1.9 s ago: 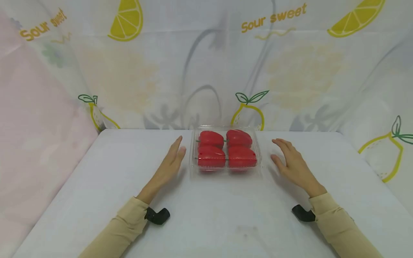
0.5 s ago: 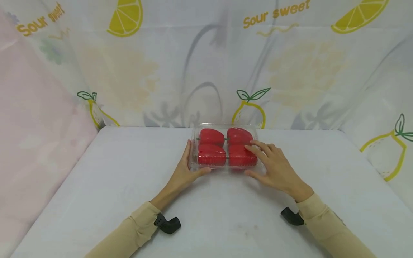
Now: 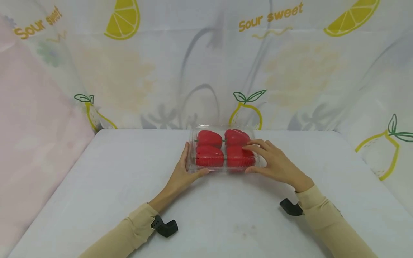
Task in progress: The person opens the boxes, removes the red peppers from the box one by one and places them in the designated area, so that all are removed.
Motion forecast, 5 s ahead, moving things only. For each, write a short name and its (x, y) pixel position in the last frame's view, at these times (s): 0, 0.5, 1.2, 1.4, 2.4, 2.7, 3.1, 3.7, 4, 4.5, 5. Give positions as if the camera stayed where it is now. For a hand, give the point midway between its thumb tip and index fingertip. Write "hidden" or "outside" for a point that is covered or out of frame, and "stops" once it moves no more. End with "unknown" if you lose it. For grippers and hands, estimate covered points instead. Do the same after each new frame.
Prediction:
clear plastic clamshell box: (223, 150) (224, 150) (224, 149) (223, 149) (224, 148) (224, 148) (224, 149) (225, 148) (226, 146) (225, 143) (225, 139)
right hand: (242, 162) (244, 162) (245, 162) (244, 161) (248, 161) (248, 159) (249, 160) (251, 156) (255, 144) (263, 127) (258, 114)

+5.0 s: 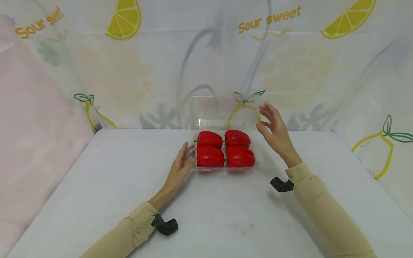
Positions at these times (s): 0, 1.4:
right hand: (257, 115) (249, 136)

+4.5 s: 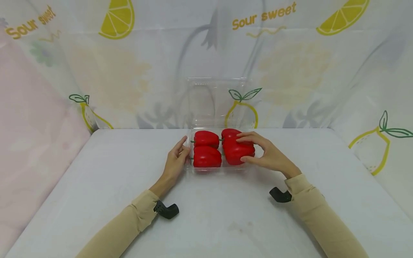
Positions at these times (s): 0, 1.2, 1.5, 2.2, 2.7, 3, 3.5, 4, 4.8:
red bell pepper: (239, 151) (244, 141) (250, 136) (257, 131) (265, 130) (265, 131) (262, 133) stops
right hand: (236, 151) (247, 137) (251, 133) (258, 128) (267, 125) (266, 126) (262, 127) (261, 127) (264, 125)

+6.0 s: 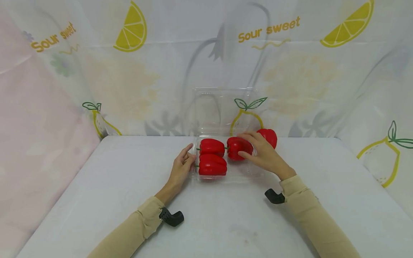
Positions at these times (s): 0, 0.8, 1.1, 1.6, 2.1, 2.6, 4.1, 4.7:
red bell pepper: (239, 148) (238, 149) (238, 149) (238, 149) (238, 147) (241, 142) (270, 125) (282, 127)
right hand: (235, 146) (230, 150) (230, 150) (230, 150) (231, 147) (236, 142) (271, 121) (286, 119)

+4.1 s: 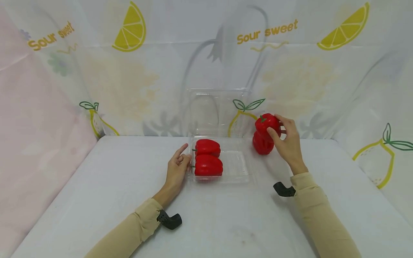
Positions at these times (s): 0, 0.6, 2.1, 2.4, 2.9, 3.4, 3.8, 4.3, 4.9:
red bell pepper: (268, 126) (280, 128) (284, 141) (283, 141) stops
right hand: (268, 122) (284, 120) (289, 132) (288, 133) (287, 135) (287, 136) (289, 135) (293, 129) (278, 126)

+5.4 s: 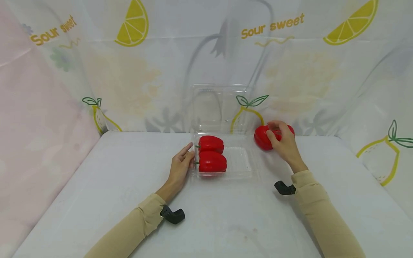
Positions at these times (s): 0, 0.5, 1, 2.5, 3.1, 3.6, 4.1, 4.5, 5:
right hand: (266, 128) (251, 134) (236, 142) (209, 161) (206, 163) (205, 163) (207, 157) (207, 158) (211, 154)

